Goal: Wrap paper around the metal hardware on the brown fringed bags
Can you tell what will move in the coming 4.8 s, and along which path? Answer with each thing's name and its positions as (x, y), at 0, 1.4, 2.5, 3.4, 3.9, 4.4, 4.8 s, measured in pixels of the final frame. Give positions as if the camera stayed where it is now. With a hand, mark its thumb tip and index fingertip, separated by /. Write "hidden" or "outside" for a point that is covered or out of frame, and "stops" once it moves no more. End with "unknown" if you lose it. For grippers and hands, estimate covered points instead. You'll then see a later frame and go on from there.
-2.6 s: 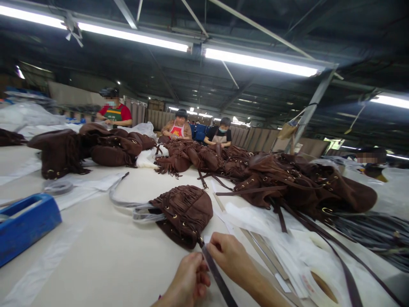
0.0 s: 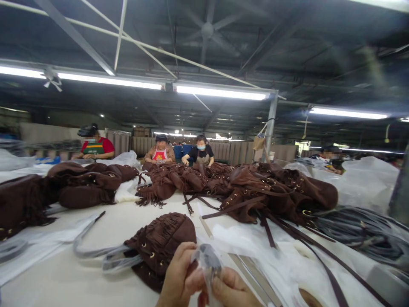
brown fringed bag: (163, 246) (171, 245) (170, 253) (171, 252) (169, 251) stops
brown strap in clear plastic sleeve: (206, 264) (183, 264) (203, 281) (198, 289) (185, 276) (182, 271) (184, 272)
tan and white paper strip: hidden hidden hidden hidden (230, 256) (214, 237) (205, 226)
left hand: (201, 267)/(205, 264) (184, 257)/(186, 268) (194, 270)/(199, 260) (198, 280)/(205, 289) (179, 271)/(182, 280) (175, 267)/(178, 276) (175, 269)/(180, 276)
right hand: (207, 271)/(191, 280) (182, 269)/(177, 259) (196, 276)/(205, 272) (203, 284)/(196, 276) (237, 260)/(233, 266) unknown

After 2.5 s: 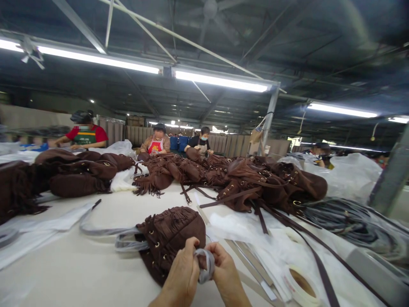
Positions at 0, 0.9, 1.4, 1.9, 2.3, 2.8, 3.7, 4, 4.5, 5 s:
brown strap in clear plastic sleeve: (204, 265) (199, 273) (186, 261) (183, 256) (184, 257) (190, 258) (204, 261) (205, 262) stops
tan and white paper strip: hidden hidden (228, 242) (213, 225) (203, 215) (224, 244) outside outside outside (214, 297)
left hand: (195, 256)/(200, 246) (200, 264)/(206, 273) (180, 256)/(183, 265) (175, 253)/(179, 261) (176, 255)/(180, 261) (182, 258)/(184, 259) (194, 260)/(198, 265) (194, 259)/(197, 264) (194, 260)/(196, 264) (197, 265)/(199, 268)
right hand: (197, 262)/(205, 257) (204, 268)/(197, 261) (235, 246)/(230, 251) unknown

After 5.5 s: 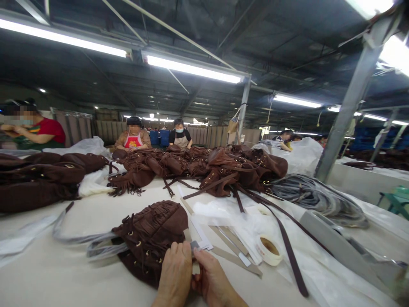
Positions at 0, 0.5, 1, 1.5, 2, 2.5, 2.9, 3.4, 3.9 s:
brown strap in clear plastic sleeve: (194, 248) (194, 243) (187, 238) (185, 240) (181, 243) (184, 248) (185, 251) (181, 249) (188, 249)
tan and white paper strip: (192, 252) (200, 252) (192, 246) (189, 242) (185, 242) (184, 240) (185, 243) (184, 243) (189, 249)
left hand: (183, 255)/(188, 251) (189, 250)/(195, 246) (185, 245)/(187, 250) (184, 242)/(182, 249) (184, 238)/(183, 242) (186, 248)/(185, 251) (189, 250)/(194, 257) (188, 245)/(188, 256) (191, 253)/(191, 264)
right hand: (193, 249)/(192, 255) (195, 242)/(195, 248) (189, 241)/(186, 243) (187, 240)/(188, 247) (190, 247)/(191, 249) (190, 248)/(191, 252) (186, 248)/(186, 242) (185, 242)/(186, 243) (190, 246)/(188, 255)

